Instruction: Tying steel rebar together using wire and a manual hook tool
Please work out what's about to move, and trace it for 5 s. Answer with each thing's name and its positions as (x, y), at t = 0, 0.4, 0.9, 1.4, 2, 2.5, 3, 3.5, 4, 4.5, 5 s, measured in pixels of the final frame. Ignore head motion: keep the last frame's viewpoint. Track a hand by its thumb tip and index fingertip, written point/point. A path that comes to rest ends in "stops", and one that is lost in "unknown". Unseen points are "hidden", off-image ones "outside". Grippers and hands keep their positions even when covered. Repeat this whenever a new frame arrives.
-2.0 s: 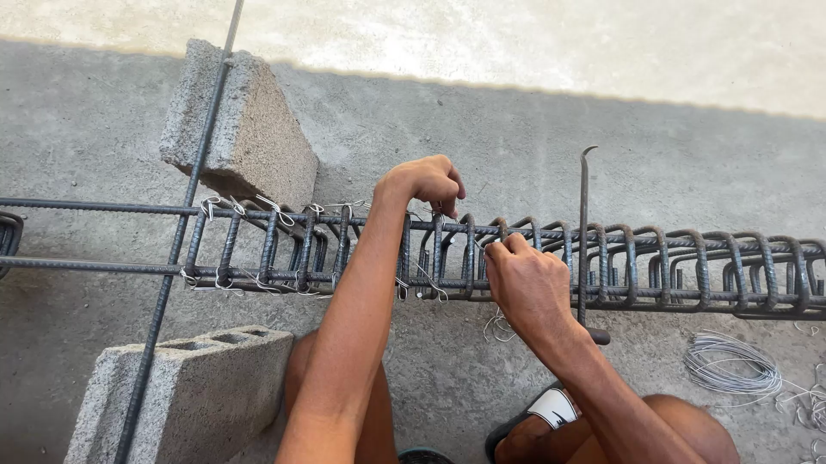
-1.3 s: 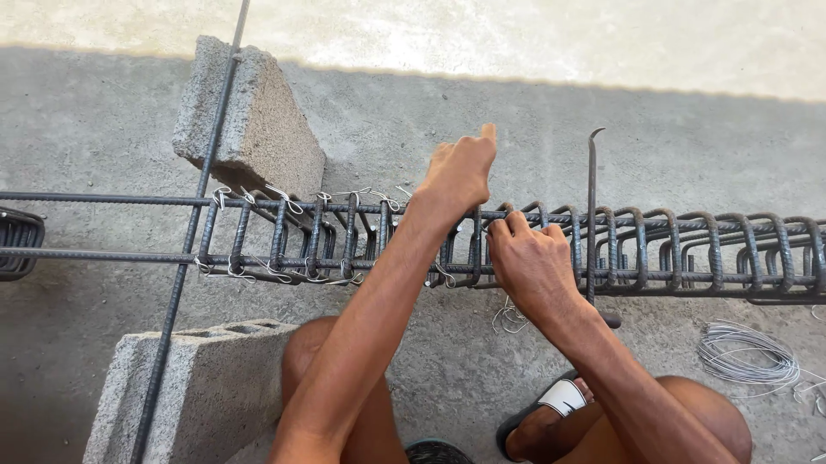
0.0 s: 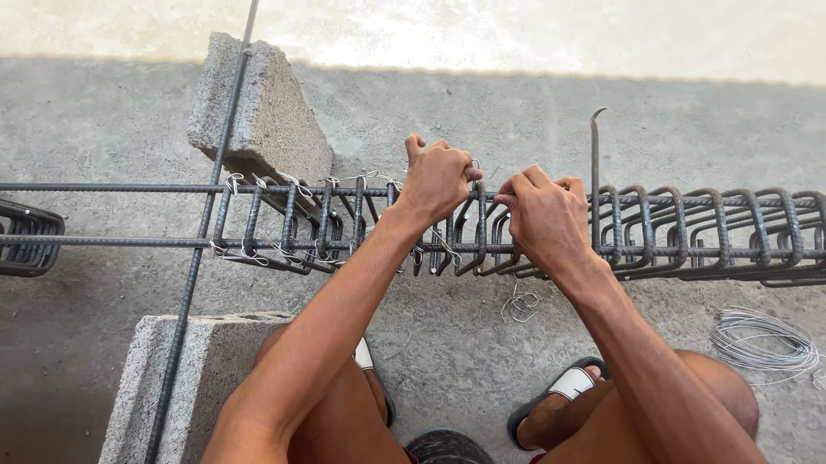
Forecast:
T-handled steel hook tool: (595, 201) (595, 201) (595, 201) (595, 201) (610, 203) (516, 235) (516, 216) (641, 204) (589, 227) (574, 209) (576, 214)
short piece of tie wire: (475, 170) (487, 179) (494, 178) (488, 168) (483, 160) (479, 157) (479, 162) stops
left hand: (483, 173)/(470, 180) (479, 184)/(474, 181) (501, 187)/(471, 185) (507, 174)/(476, 189) (495, 168)/(469, 177) (494, 170)/(470, 151) (501, 169)/(475, 154) (502, 168)/(478, 153) (494, 168)/(476, 149) (498, 170)/(473, 131) (495, 168)/(473, 122)
right hand: (498, 196)/(508, 196) (493, 182)/(503, 180) (515, 174)/(527, 164) (586, 244)/(615, 219) (601, 253)/(602, 219) (543, 258)/(532, 233) (573, 267)/(550, 245) (620, 270)/(600, 269) (638, 250)/(639, 240) (641, 224)/(640, 204) (637, 222)/(632, 195)

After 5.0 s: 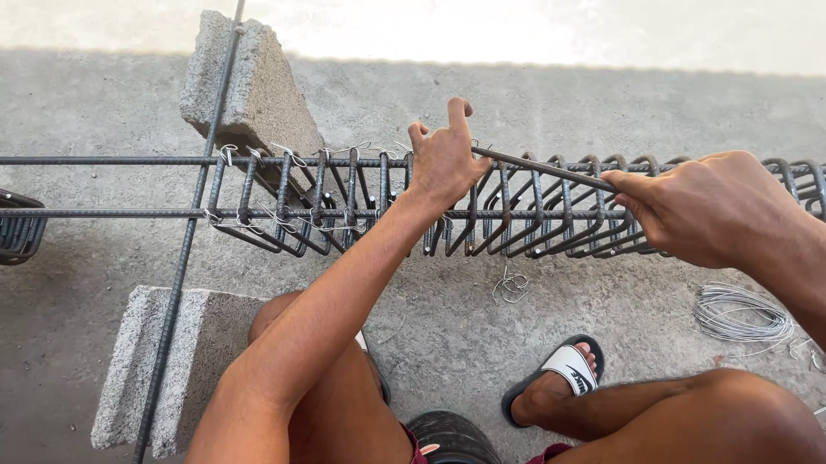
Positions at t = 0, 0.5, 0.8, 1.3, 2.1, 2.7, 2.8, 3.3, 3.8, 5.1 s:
T-handled steel hook tool: (578, 178) (585, 164) (587, 160) (594, 129) (578, 185) (557, 222) (552, 225) (539, 237) (531, 240) (529, 250)
short piece of tie wire: (479, 150) (479, 153) (483, 150) (483, 154) (479, 153) (491, 154) stops
left hand: (491, 152)/(469, 107) (490, 155)/(470, 108) (494, 154)/(473, 124) (494, 160)/(475, 132) (503, 156)/(483, 150) (488, 155)/(492, 150) (490, 152)/(494, 150) (485, 146)/(487, 152) (489, 145)/(482, 158) (486, 152)/(476, 152)
right hand: (630, 197)/(624, 173) (650, 181)/(641, 149) (645, 177)/(646, 155) (648, 125)/(654, 112) (623, 209)/(634, 209) (589, 263)/(574, 249) (579, 271)/(569, 258) (556, 288)/(536, 270) (525, 297)/(516, 287) (539, 312)/(521, 272)

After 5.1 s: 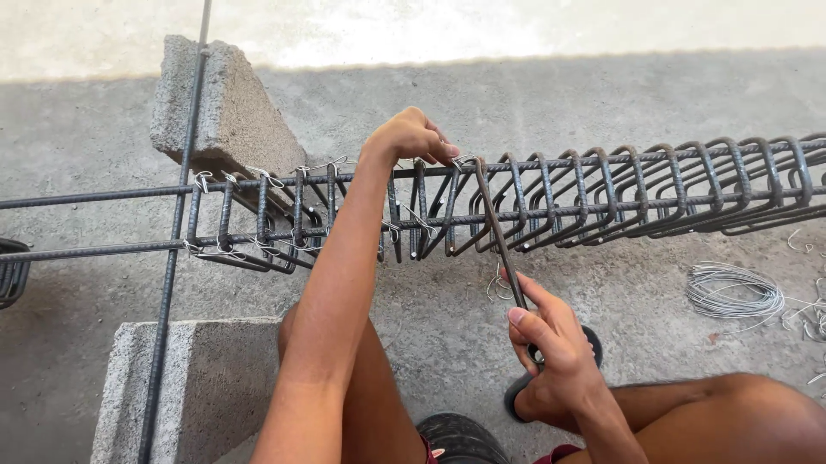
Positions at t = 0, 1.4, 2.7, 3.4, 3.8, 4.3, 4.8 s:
T-handled steel hook tool: (503, 251) (497, 251) (507, 237) (525, 235) (526, 233) (517, 248) (517, 235)
left hand: (457, 154)/(448, 155) (452, 145)/(456, 144) (448, 163)/(458, 155) (459, 240)/(453, 158) (465, 241)/(458, 147) (460, 240)/(457, 152) (459, 245)/(459, 154)
right hand: (517, 313)/(498, 274) (541, 302)/(488, 269) (514, 298)/(521, 260) (533, 320)/(540, 245) (535, 318)/(542, 249) (526, 338)/(535, 266) (513, 334)/(545, 248)

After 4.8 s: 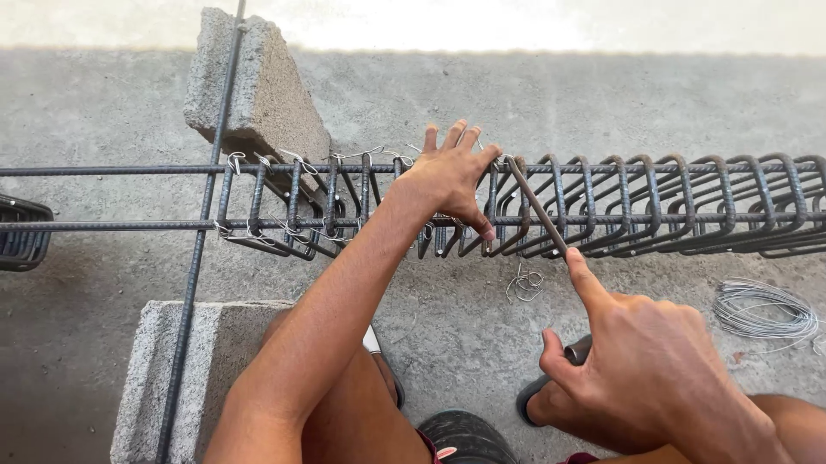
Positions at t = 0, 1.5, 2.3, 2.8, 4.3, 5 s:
T-handled steel hook tool: (558, 240) (504, 263) (537, 255) (557, 243) (539, 207) (539, 203)
short piece of tie wire: (494, 155) (510, 169) (505, 163) (506, 160) (489, 150) (497, 152)
left hand: (489, 245)/(495, 152) (501, 238)/(495, 149) (493, 241)/(504, 133) (492, 242)/(491, 154) (492, 233)/(474, 155) (492, 234)/(480, 150)
right hand: (548, 342)/(584, 255) (459, 335)/(515, 281) (564, 321)/(544, 264) (557, 324)/(570, 256) (558, 210)/(533, 190) (565, 213)/(537, 189)

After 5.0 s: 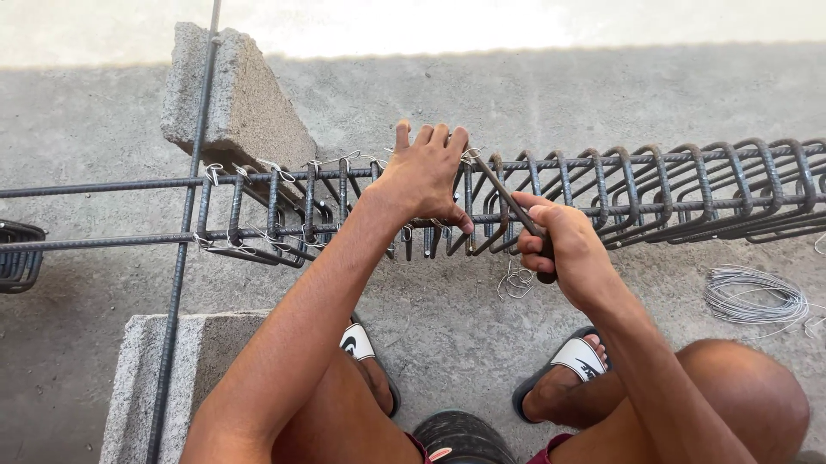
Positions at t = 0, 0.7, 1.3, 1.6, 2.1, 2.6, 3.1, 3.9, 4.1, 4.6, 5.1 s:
T-handled steel hook tool: (512, 204) (484, 201) (494, 198) (491, 197) (512, 191) (513, 190) (508, 198) (543, 184) (532, 197) (561, 223) (568, 225)
left hand: (470, 236)/(455, 152) (469, 228)/(453, 147) (470, 229)/(450, 148) (470, 224)/(450, 149) (483, 246)/(459, 155) (479, 237)/(461, 153) (475, 236)/(459, 154) (434, 136)/(430, 124) (445, 152)/(444, 141) (479, 248)/(456, 153) (478, 245)/(449, 142)
right hand: (537, 212)/(511, 190) (492, 266)/(492, 214) (497, 269)/(497, 212) (502, 261)/(497, 207) (523, 256)/(522, 202) (524, 257)/(522, 202) (520, 263)/(517, 206) (560, 252)/(548, 196) (566, 269)/(544, 213) (605, 303)/(579, 233) (616, 318)/(588, 237)

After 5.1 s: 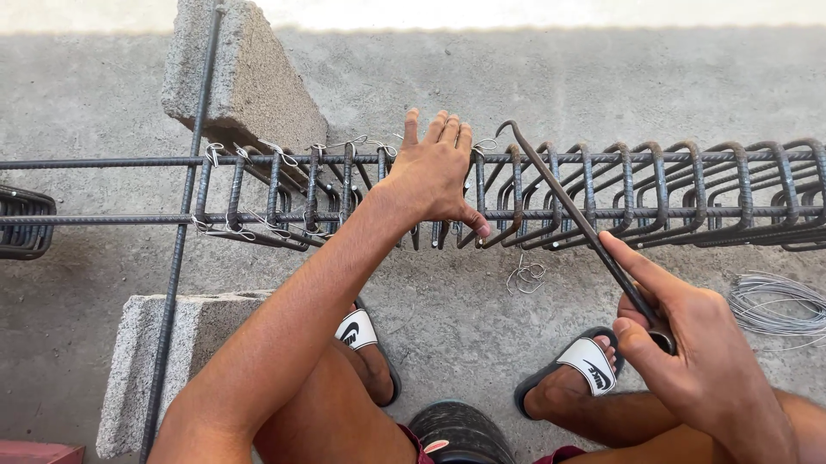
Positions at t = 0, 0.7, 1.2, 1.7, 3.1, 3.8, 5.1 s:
T-handled steel hook tool: (583, 226) (559, 234) (543, 242) (537, 249) (628, 188) (639, 187) (661, 176)
left hand: (488, 240)/(465, 130) (490, 240)/(464, 144) (489, 233)/(465, 141) (492, 236)/(467, 138) (468, 155)/(437, 105) (459, 130)/(442, 103) (433, 134)/(417, 106)
right hand: (628, 328)/(605, 240) (585, 342)/(584, 245) (553, 357)/(566, 260) (536, 357)/(569, 261) (635, 315)/(638, 218) (645, 303)/(646, 213) (668, 294)/(669, 204)

